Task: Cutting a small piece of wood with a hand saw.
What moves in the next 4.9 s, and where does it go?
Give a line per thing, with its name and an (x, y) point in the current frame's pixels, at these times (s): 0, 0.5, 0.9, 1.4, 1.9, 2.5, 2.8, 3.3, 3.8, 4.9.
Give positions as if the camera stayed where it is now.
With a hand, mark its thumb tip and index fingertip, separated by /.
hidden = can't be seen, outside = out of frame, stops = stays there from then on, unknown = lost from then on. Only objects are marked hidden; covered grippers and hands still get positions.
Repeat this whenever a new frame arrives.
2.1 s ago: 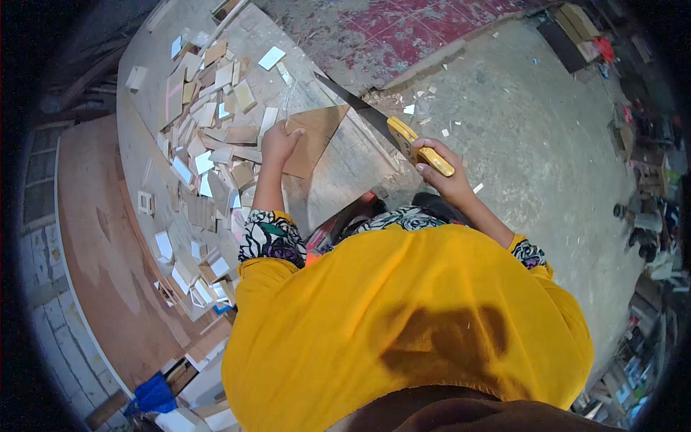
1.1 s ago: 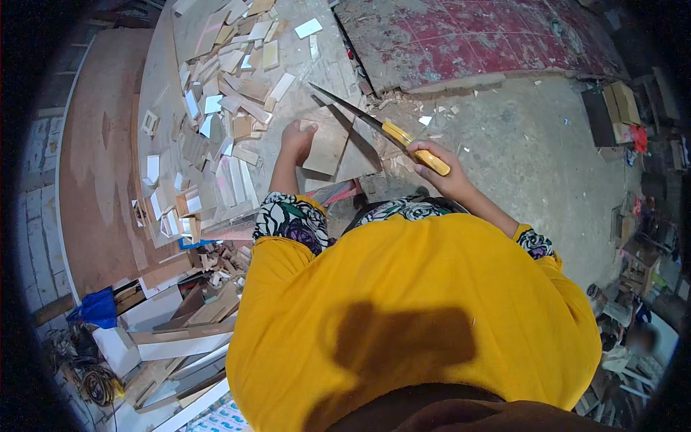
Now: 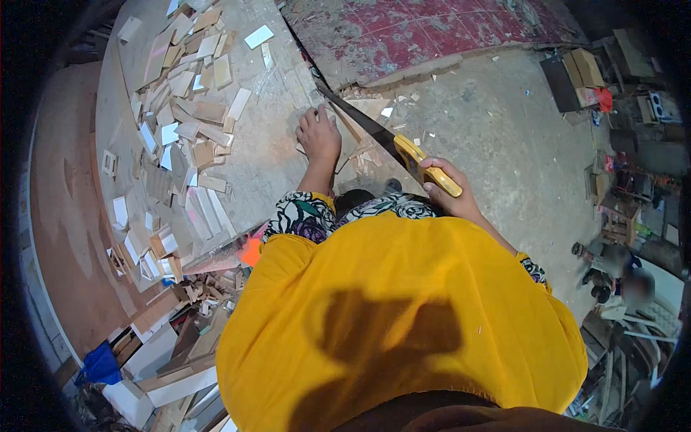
hand saw with yellow handle: (390, 143) (382, 153) (377, 151) (369, 143) (360, 147) (337, 152) (357, 143) (356, 136) (363, 140) (349, 151)
small angular plywood piece: (350, 126) (354, 128) (357, 134) (361, 138) (358, 132) (358, 129) (361, 132) (360, 129) (359, 128) (351, 142)
left hand: (333, 120)/(322, 107) (341, 122)/(327, 105) (348, 131)/(331, 108) (348, 125)/(334, 108) (360, 155)/(337, 111) (362, 157)/(339, 116) (360, 157)/(342, 115) (361, 155)/(345, 114) (360, 155)/(346, 113) (355, 167)/(340, 125)
right hand: (427, 189)/(423, 167) (407, 204)/(403, 184) (403, 201)/(399, 176) (388, 191)/(388, 166) (380, 202)/(378, 178) (359, 201)/(350, 174) (377, 191)/(371, 166) (376, 176)/(372, 155) (386, 187)/(383, 162) (373, 191)/(369, 165)

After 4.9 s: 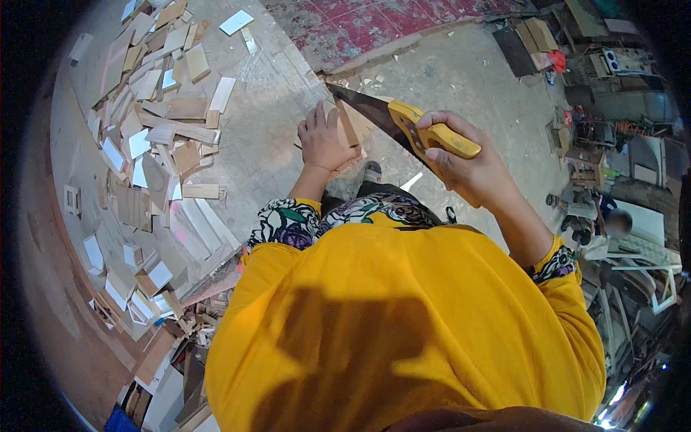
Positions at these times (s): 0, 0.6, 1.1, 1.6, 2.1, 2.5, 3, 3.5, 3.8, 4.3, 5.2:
hand saw with yellow handle: (395, 120) (377, 130) (373, 105) (373, 131) (379, 119) (376, 122) (378, 121) (382, 128) (383, 117) (370, 103) (364, 134)
small angular plywood piece: (349, 123) (351, 118) (348, 119) (350, 114) (350, 117) (350, 113) (353, 113) (352, 110) (352, 111) (355, 115) (351, 108)
left hand: (356, 149)/(335, 107) (355, 147)/(327, 102) (356, 147)/(327, 103) (356, 146)/(327, 103) (357, 143)/(327, 101) (361, 139)/(328, 98) (362, 142)/(332, 100) (361, 137)/(327, 97) (362, 138)/(331, 97) (362, 140)/(334, 102) (348, 130)/(330, 104)
right hand: (427, 157)/(419, 132) (407, 192)/(398, 165) (396, 145)/(388, 122) (394, 188)/(385, 161) (398, 167)/(394, 143) (404, 173)/(396, 149) (410, 177)/(404, 155) (409, 185)/(410, 170) (412, 160)/(411, 143) (394, 144)/(392, 125) (390, 197)/(390, 184)

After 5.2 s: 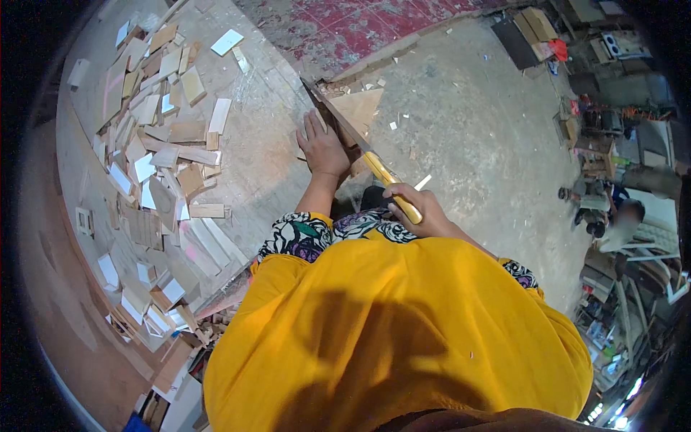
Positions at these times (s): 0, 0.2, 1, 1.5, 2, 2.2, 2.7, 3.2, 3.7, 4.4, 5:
hand saw with yellow handle: (361, 147) (359, 147) (371, 150) (365, 149) (367, 155) (343, 131) (343, 124) (359, 140) (370, 141) (356, 129) (360, 133)
left hand: (348, 141)/(328, 117) (346, 144)/(330, 124) (351, 149)/(330, 122) (339, 137)/(320, 113) (348, 157)/(326, 128) (344, 157)/(324, 130) (344, 153)/(324, 130) (344, 141)/(323, 117) (349, 150)/(331, 122) (350, 144)/(330, 121) (345, 142)/(327, 115)
right hand: (391, 208)/(390, 196) (390, 211)/(387, 197) (395, 206)/(393, 192) (395, 211)/(392, 199) (396, 214)/(394, 202) (374, 192)/(371, 181) (369, 184)/(366, 172) (388, 202)/(386, 188) (391, 189)/(389, 174) (380, 186)/(379, 170) (390, 190)/(385, 173)

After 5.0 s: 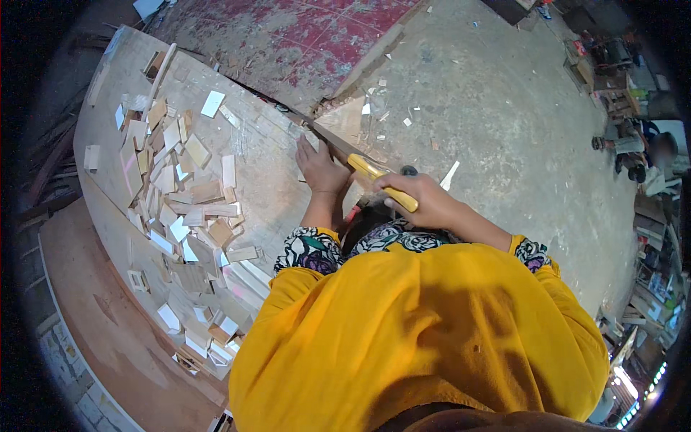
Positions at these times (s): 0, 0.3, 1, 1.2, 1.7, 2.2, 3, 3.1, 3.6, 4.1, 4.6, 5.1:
hand saw with yellow handle: (350, 157) (376, 168) (370, 179) (371, 182) (369, 182) (376, 187) (365, 184) (367, 184) (371, 186) (370, 184) (373, 181) (364, 174)
small angular plywood piece: (340, 127) (354, 144) (357, 146) (357, 147) (353, 143) (354, 149) stops
left hand: (351, 160)/(325, 140) (365, 180)/(343, 152) (365, 181)/(343, 162) (366, 180)/(342, 159) (361, 177)/(335, 155) (341, 162)/(325, 143) (347, 166)/(329, 149) (347, 165)/(331, 148) (350, 165)/(333, 148) (345, 163)/(331, 145) stops
right hand: (394, 203)/(384, 189) (406, 213)/(400, 194) (408, 237)/(404, 224) (411, 241)/(406, 231) (398, 232)/(392, 217) (401, 232)/(397, 216) (404, 244)/(395, 238) (402, 242)/(397, 236) (403, 242)/(399, 234) (400, 238)/(395, 228) (397, 220)/(390, 204) (393, 221)/(387, 209)

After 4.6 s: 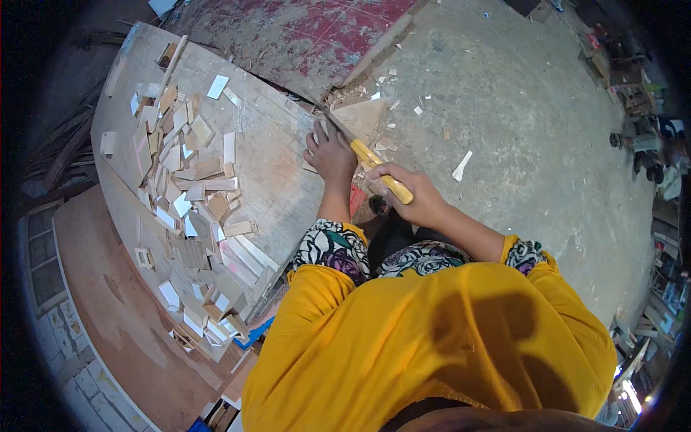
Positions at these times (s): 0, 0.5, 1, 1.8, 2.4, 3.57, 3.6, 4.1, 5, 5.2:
hand saw with yellow handle: (360, 149) (353, 145) (357, 163) (357, 160) (351, 156) (335, 148) (335, 145) (356, 153) (338, 149) (346, 154)
small angular plywood piece: (355, 125) (355, 125) (356, 143) (358, 135) (353, 135) (348, 131) stops
left hand: (342, 138)/(328, 119) (342, 140)/(331, 122) (343, 149)/(324, 132) (333, 140)/(322, 130) (331, 139)/(323, 127) (348, 159)/(334, 142) (349, 158)/(334, 141) (356, 157)/(326, 133) (345, 160)/(332, 143) (353, 156)/(327, 134)
right hand: (385, 191)/(378, 174) (383, 194)/(377, 180) (388, 213)/(381, 198) (390, 213)/(383, 201) (370, 202)/(366, 188) (363, 205)/(353, 190) (363, 204)/(353, 189) (387, 202)/(379, 189) (374, 202)/(365, 193) (379, 208)/(371, 196)

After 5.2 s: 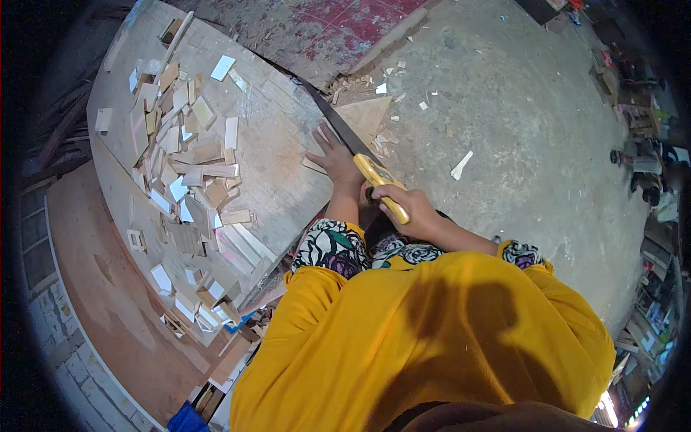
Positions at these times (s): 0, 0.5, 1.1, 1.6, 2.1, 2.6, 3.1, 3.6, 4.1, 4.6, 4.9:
hand saw with yellow handle: (355, 150) (360, 158) (379, 151) (372, 148) (373, 163) (377, 159) (370, 160) (372, 157) (371, 158) (365, 147) (361, 151)
right hand: (384, 208)/(377, 196) (387, 217)/(380, 203) (408, 206)/(400, 186) (396, 200)/(386, 179) (404, 226)/(398, 212) (403, 210)/(396, 194) (399, 223)/(393, 212) (413, 218)/(404, 206) (404, 218)/(397, 207) (398, 203)/(391, 190) (398, 211)/(391, 199)

